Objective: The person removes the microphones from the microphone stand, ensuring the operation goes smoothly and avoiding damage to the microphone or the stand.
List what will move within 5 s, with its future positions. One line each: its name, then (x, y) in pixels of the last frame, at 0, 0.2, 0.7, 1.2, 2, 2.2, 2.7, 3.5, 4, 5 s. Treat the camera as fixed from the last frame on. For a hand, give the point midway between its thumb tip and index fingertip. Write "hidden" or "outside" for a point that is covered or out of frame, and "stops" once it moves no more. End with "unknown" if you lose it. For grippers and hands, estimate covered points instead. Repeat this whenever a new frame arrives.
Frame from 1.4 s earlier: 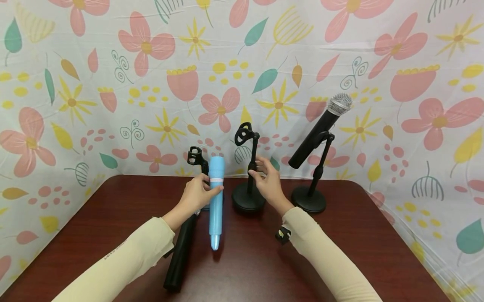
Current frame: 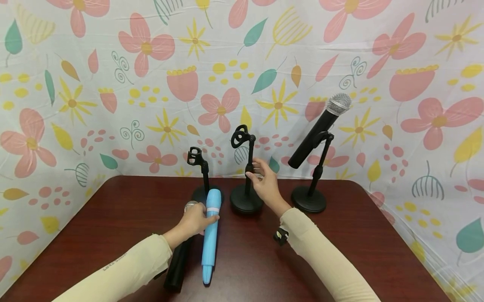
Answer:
light blue microphone: (210, 235) (209, 238) (210, 243) (210, 247) (211, 249) (210, 249) (212, 247) (221, 248) stops
left hand: (221, 218) (221, 221) (222, 226) (222, 228) (222, 229) (222, 229) (221, 229) (220, 204) (226, 165) (244, 128)

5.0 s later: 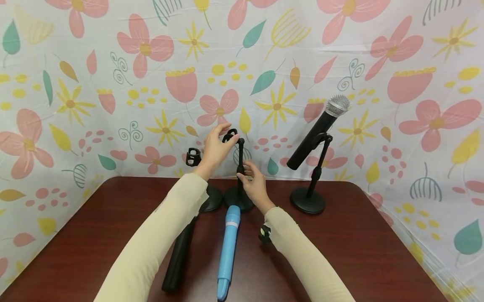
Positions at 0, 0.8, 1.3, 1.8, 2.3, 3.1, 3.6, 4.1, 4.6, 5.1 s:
left hand: (243, 129) (245, 132) (244, 133) (244, 134) (244, 134) (244, 140) (244, 145) (244, 154) stops

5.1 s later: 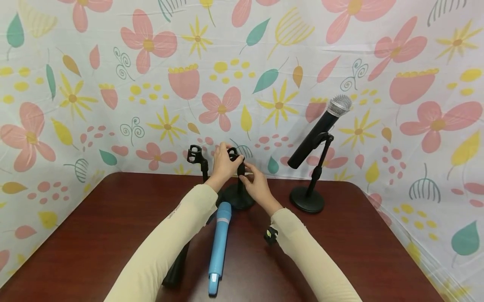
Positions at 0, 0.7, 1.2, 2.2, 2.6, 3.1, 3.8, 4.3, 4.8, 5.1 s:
black desktop microphone stand: (240, 180) (238, 180) (238, 180) (254, 191) stops
black microphone with silver head: (319, 132) (319, 132) (319, 132) (319, 132) (319, 132) (319, 132) (320, 131) (319, 130) (313, 131) (306, 129)
left hand: (244, 151) (242, 152) (241, 152) (257, 147) (273, 143) (291, 130) (323, 125) (325, 128) (318, 128) (312, 126)
right hand: (249, 168) (256, 171) (262, 169) (298, 157) (316, 157) (337, 158) (329, 164) (323, 168) (320, 168) (313, 168)

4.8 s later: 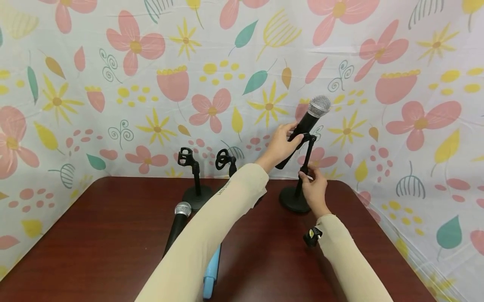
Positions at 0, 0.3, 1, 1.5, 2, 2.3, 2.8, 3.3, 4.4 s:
black desktop microphone stand: (304, 171) (298, 171) (280, 171) (275, 171) (272, 173) stops
black microphone with silver head: (302, 131) (296, 129) (275, 127) (267, 126) (263, 128) (263, 130) (262, 129) (260, 130) (257, 130)
left hand: (308, 128) (301, 127) (283, 124) (278, 123) (274, 126) (274, 127) (273, 127) (271, 128) (266, 131)
right hand: (310, 168) (303, 168) (285, 169) (279, 171) (276, 172) stops

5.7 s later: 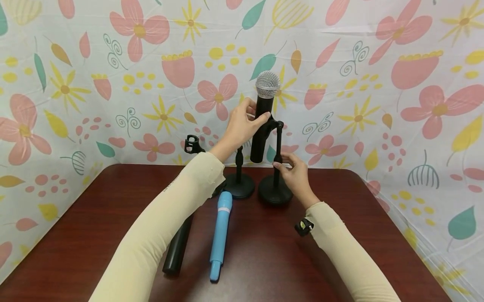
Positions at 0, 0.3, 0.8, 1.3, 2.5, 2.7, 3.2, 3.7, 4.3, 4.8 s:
black microphone with silver head: (262, 117) (261, 115) (249, 112) (247, 134) (259, 187) (259, 194) (257, 208) (257, 217) (258, 223) (257, 226)
left hand: (272, 111) (270, 109) (258, 105) (255, 121) (267, 169) (267, 177) (266, 191) (267, 201) (267, 206) (266, 210)

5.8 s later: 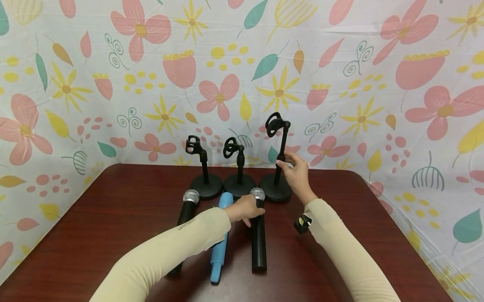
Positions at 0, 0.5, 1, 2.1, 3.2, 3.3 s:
left hand: (268, 212) (268, 211) (264, 202) (274, 126) (296, 116) (296, 118)

